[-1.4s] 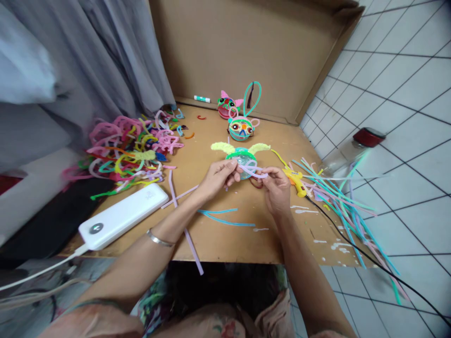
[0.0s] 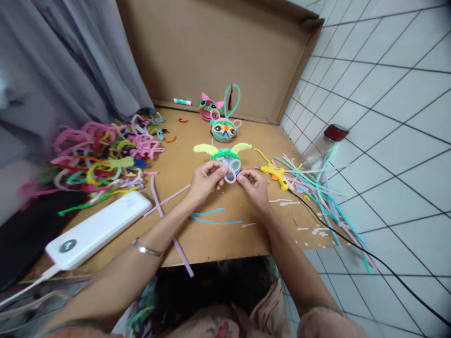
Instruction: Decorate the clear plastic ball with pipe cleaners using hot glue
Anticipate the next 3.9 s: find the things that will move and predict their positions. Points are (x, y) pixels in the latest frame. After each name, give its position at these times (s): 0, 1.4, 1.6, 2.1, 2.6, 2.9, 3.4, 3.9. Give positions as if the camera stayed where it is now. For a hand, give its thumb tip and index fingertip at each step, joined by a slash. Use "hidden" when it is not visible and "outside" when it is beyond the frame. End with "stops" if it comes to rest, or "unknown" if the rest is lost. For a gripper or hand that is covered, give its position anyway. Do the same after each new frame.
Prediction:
looped lilac pipe cleaner: (230, 173) (238, 180) (237, 180) (240, 179) (232, 179) (224, 174) (230, 186) (231, 181)
yellow hot glue gun: (275, 174) (273, 163) (275, 160) (278, 165) (269, 174) (264, 176) (260, 178) (264, 178)
left hand: (231, 167)/(227, 174) (240, 183)/(244, 174) (241, 187)/(244, 175) (239, 179)/(245, 178) (235, 170)/(236, 178) (240, 182)/(225, 182) (238, 176)/(240, 189) (239, 178)/(237, 188)
right hand: (238, 175)/(239, 178) (271, 169)/(282, 165) (272, 167)/(284, 162) (273, 166)/(277, 167) (259, 175)/(265, 176) (254, 175)/(262, 179) (253, 181)/(257, 179) (255, 179)/(261, 178)

